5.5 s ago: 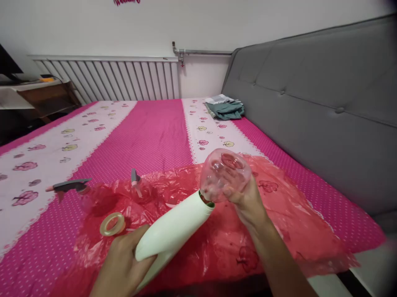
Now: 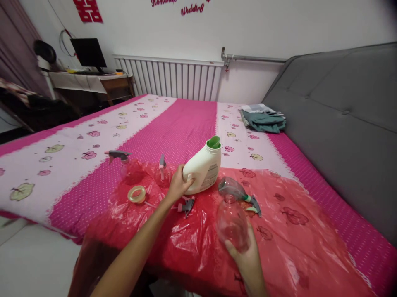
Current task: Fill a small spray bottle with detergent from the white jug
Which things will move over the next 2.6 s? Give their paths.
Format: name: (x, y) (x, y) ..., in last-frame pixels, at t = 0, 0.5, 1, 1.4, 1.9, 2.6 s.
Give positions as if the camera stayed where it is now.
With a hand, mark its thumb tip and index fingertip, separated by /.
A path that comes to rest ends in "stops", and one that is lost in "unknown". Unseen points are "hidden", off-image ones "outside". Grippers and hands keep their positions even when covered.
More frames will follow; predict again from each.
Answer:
clear pink spray bottle: (233, 224) (221, 231) (217, 233) (214, 235) (212, 225) (214, 220)
grey and pink spray head with tube: (187, 205) (187, 205) (188, 205) (167, 194) (154, 174) (190, 190)
left hand: (193, 179)/(188, 168) (184, 196)/(180, 183) (180, 209)/(185, 205) (164, 199)/(165, 191) (162, 190)/(161, 184) (198, 201)/(198, 194)
right hand: (225, 238)/(240, 216) (214, 245)/(227, 221) unknown

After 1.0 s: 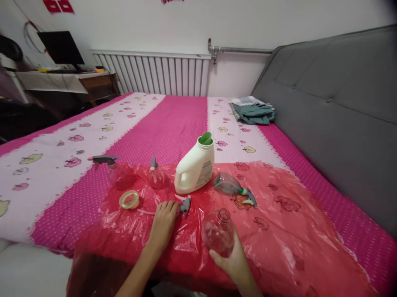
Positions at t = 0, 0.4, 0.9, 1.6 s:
clear pink spray bottle: (216, 231) (213, 233) (210, 224) (211, 219)
grey and pink spray head with tube: (184, 206) (160, 199) (141, 182) (184, 192)
left hand: (176, 211)/(181, 207) (157, 204)/(158, 195) (151, 198)/(152, 190) (193, 202)/(193, 195)

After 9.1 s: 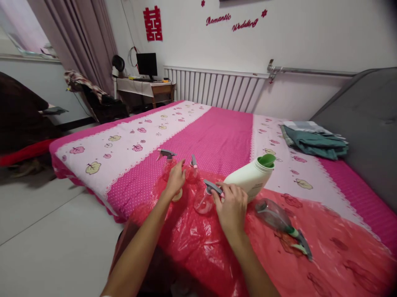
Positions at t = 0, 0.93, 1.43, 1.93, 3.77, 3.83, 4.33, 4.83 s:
white detergent jug: (249, 179) (249, 179) (249, 179) (249, 179) (244, 182) (243, 183) (243, 186) (241, 186)
grey and pink spray head with tube: (213, 188) (229, 183) stops
translucent green jug cap: (177, 195) (177, 195) (178, 186) (198, 211) (270, 152) (267, 154) (264, 158) (262, 155)
left hand: (189, 166)/(187, 160) (189, 207)/(186, 196) (187, 190)/(174, 177) (211, 223)/(201, 195) (241, 179)/(238, 170) (239, 179)/(236, 171) (237, 185)/(232, 177) (239, 184)/(235, 180)
right hand: (214, 188)/(217, 185) (327, 259)/(322, 249) (278, 240)/(269, 229) (261, 262)/(262, 232) (261, 152)/(263, 143) (263, 157)/(267, 145) (260, 167)/(261, 149) (253, 151)/(254, 152)

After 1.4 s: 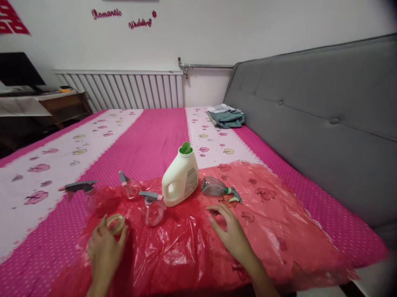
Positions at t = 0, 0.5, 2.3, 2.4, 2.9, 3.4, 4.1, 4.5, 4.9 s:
white detergent jug: (181, 177) (181, 177) (181, 181) (181, 182) stops
translucent green jug cap: (115, 224) (137, 242) (185, 148) (183, 150) (185, 154) (182, 152) (186, 150) stops
left hand: (127, 222)/(107, 216) (153, 245)/(135, 222) (177, 180)/(173, 173) (176, 181)/(172, 174) (175, 187)/(171, 182) (178, 185)/(175, 183) (178, 186)/(178, 181) (178, 183)/(176, 178) (157, 207)/(150, 188)
right hand: (213, 217)/(208, 211) (200, 249)/(200, 219) (177, 151)/(180, 141) (179, 155)/(184, 142) (183, 163)/(182, 147) (172, 152)/(178, 151) (177, 149)/(182, 149) (178, 148)/(183, 149) (179, 149)/(195, 140)

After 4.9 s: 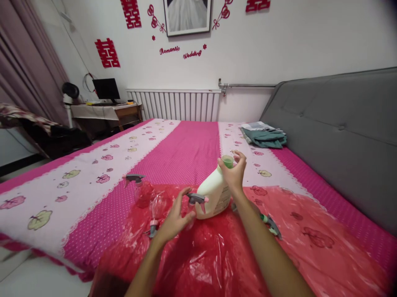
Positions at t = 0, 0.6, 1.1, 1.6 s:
white detergent jug: (215, 193) (215, 189) (220, 194) (255, 176)
grey and pink spray head with tube: (197, 200) (186, 207) stops
translucent green jug cap: (227, 163) (225, 162) (231, 163) (296, 136)
left hand: (195, 209)/(189, 189) (184, 211)/(183, 201) stops
right hand: (220, 159)/(236, 152) (199, 198)/(200, 196) (219, 194)/(211, 203) (295, 194)/(267, 202)

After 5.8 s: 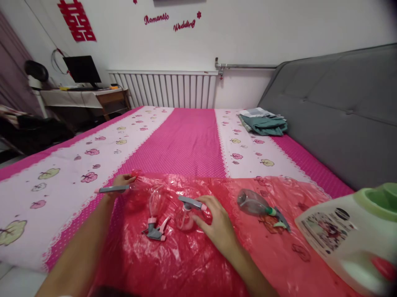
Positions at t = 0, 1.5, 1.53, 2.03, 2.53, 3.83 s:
clear pink spray bottle: (186, 218) (191, 218) (191, 217) (197, 216) (198, 217) (196, 220)
grey and pink spray head with tube: (191, 203) (190, 208) (191, 208) (192, 213) (193, 214) (191, 218)
red plastic sheet: hidden (219, 242) (220, 242) (229, 238) (231, 242) (236, 241)
right hand: (194, 215)/(194, 202) (197, 213)/(192, 207) (197, 213)/(192, 207) (199, 220)/(193, 208) (200, 224)/(194, 211) (198, 226)/(191, 214)

